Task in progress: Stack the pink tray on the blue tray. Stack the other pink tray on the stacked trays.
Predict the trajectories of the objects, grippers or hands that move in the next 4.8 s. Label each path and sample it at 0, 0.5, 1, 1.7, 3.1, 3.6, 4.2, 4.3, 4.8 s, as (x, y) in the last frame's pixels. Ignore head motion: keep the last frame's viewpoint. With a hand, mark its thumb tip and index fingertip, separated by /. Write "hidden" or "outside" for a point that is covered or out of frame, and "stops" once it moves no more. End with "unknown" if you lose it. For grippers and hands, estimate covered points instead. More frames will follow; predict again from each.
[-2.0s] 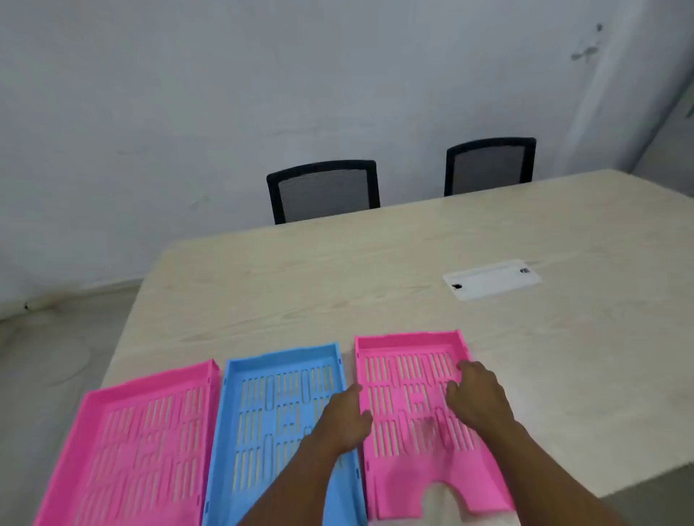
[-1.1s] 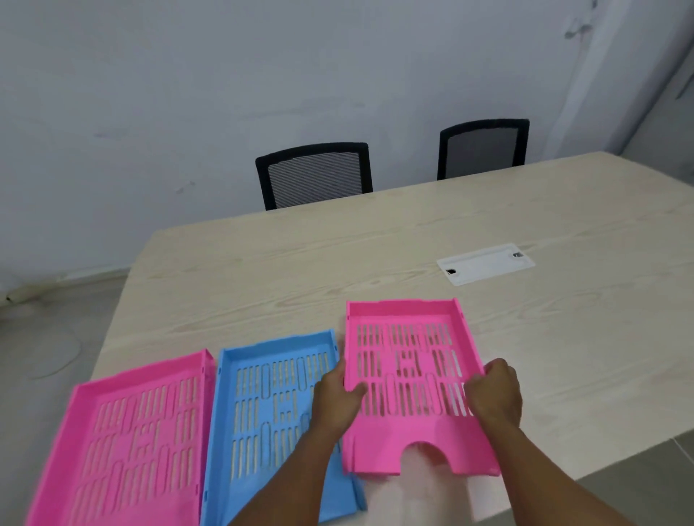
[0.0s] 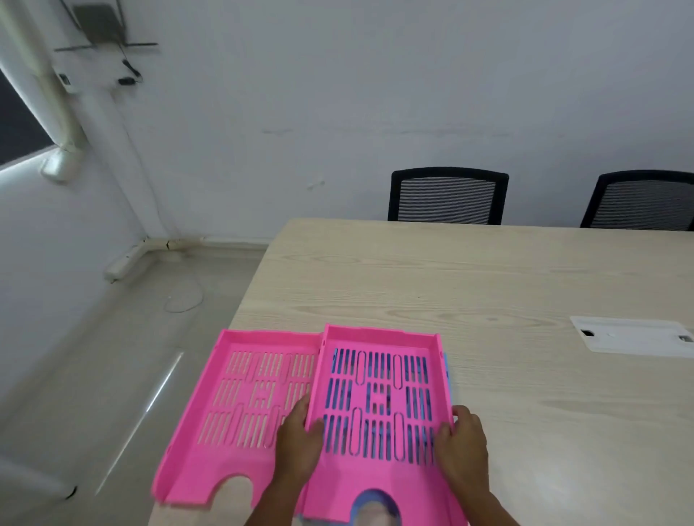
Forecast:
pink slotted plastic tray: (378, 405) (382, 408) (395, 407) (389, 410) (402, 395) stops
pink slotted plastic tray: (261, 398) (261, 398) (261, 398) (261, 398) (261, 398) (261, 398) (254, 400) (250, 394) (280, 351)
left hand: (321, 421)/(309, 393) (318, 420)/(308, 402) (332, 419)/(327, 398) (320, 426)/(316, 405) (333, 404)/(324, 383) (227, 396)/(232, 380) (184, 425)/(184, 412) (176, 419)/(178, 408) (204, 373)/(204, 364)
right hand: (448, 425)/(447, 415) (452, 434)/(443, 434) (469, 437)/(462, 444) (463, 442)/(459, 453) (455, 395)/(453, 379) (318, 378)/(321, 364) (292, 421)/(313, 399) (295, 412)/(307, 391) (336, 361)/(340, 343)

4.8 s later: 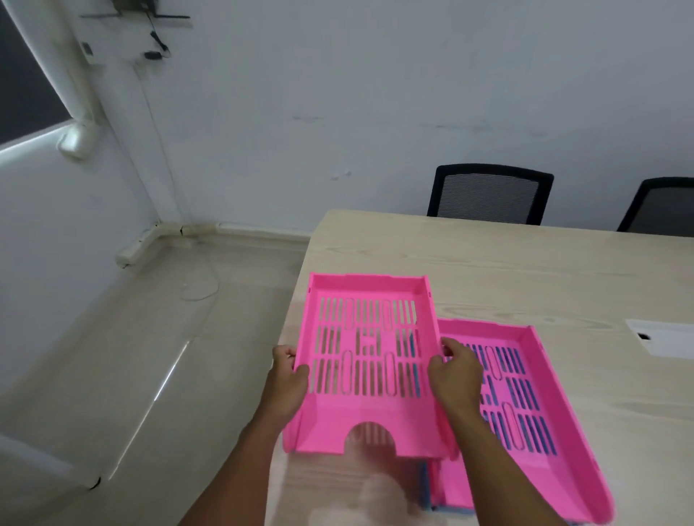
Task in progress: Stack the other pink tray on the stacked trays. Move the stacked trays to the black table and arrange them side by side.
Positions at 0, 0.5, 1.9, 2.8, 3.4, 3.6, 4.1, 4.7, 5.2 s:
pink slotted plastic tray: (499, 399) (499, 399) (499, 399) (492, 399) (463, 387) (417, 390) (206, 487) outside outside
blue slotted plastic tray: (490, 412) (490, 412) (490, 412) (488, 412) (460, 400) (416, 402) (217, 497) outside outside
pink slotted plastic tray: (369, 347) (486, 370) (506, 380) (494, 381) (465, 373) (418, 377) (194, 485) outside outside
left hand: (300, 368)/(298, 358) (429, 395)/(426, 386) (452, 387)/(452, 378) (457, 373)/(433, 384) (426, 388)/(423, 383) (380, 408)/(377, 402) outside outside outside
right hand: (440, 359)/(438, 341) (585, 389)/(574, 368) (604, 401)/(581, 390) (572, 393)/(550, 411) (540, 376)/(514, 392) (489, 369)/(469, 383) (266, 438)/(260, 458) outside outside

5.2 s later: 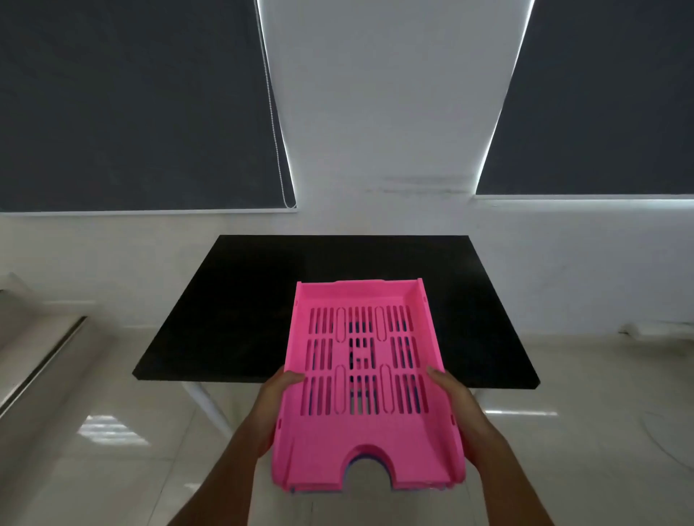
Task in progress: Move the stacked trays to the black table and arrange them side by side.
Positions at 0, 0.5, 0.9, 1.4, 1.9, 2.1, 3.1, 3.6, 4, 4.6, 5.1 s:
pink slotted plastic tray: (362, 370) (338, 300) (338, 281) (337, 279) (337, 279) (337, 279) (337, 279) (337, 279) (337, 279) (341, 285) (323, 276)
blue slotted plastic tray: (362, 382) (338, 311) (338, 291) stops
pink slotted plastic tray: (361, 359) (339, 294) (339, 275) (339, 267) (388, 260) (419, 263) (432, 301) (434, 297) stops
left hand: (307, 381)/(319, 374) (294, 288)/(302, 289) (301, 265)/(307, 265) (300, 253)/(309, 245) (349, 243)/(356, 228) (380, 246)/(383, 227) (406, 279)/(401, 270) (411, 269)/(410, 261) (371, 249)/(368, 237) (304, 275)/(305, 275) (276, 264)/(280, 262)
right hand: (424, 371)/(410, 370) (374, 284)/(369, 291) (371, 264)/(367, 270) (375, 252)/(370, 240) (429, 249)/(427, 240) (464, 253)/(458, 248) (483, 285)/(473, 283) (479, 280)/(475, 279) (430, 256)/(429, 256) (377, 275)/(376, 273) (356, 265)/(350, 263)

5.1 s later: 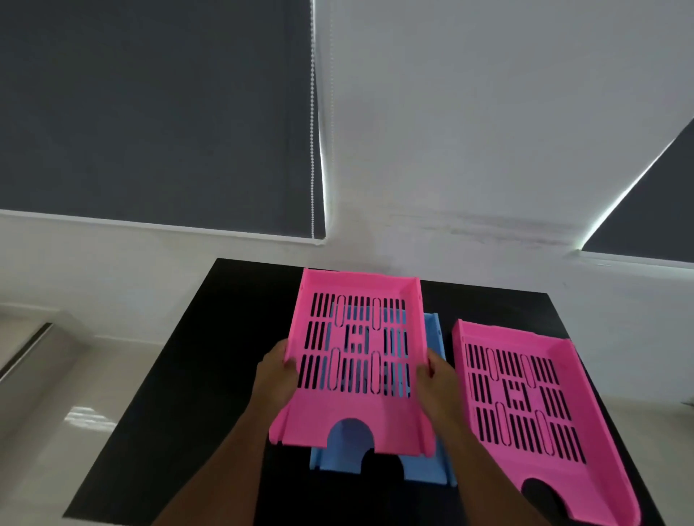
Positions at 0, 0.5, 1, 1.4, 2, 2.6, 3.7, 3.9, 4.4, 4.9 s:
pink slotted plastic tray: (356, 345) (269, 348) (258, 373) (262, 373) (257, 372) (257, 372) (260, 372) (260, 371) (264, 365) (273, 347)
blue slotted plastic tray: (382, 388) (382, 388) (382, 388) (382, 388) (382, 388) (383, 375) (387, 375) (388, 375) (390, 366) (393, 348)
pink slotted plastic tray: (518, 400) (518, 400) (518, 400) (518, 400) (518, 400) (518, 400) (502, 385) (502, 385) (502, 379) (501, 364)
left hand: (298, 356)/(304, 352) (174, 371)/(189, 360) (162, 388)/(178, 383) (164, 385)/(180, 378) (279, 369)/(264, 352) (334, 387)/(318, 358) (333, 386)/(320, 359) (335, 384)/(322, 358) (338, 371)/(328, 346) (345, 350)/(333, 326)
right hand: (421, 368)/(411, 362) (314, 364)/(307, 366) (293, 384)/(286, 376) (297, 387)/(286, 379) (379, 365)/(379, 357) (441, 394)/(467, 384) (442, 408)/(461, 369) (444, 407)/(458, 369) (450, 400)/(460, 368) (453, 376)/(458, 353)

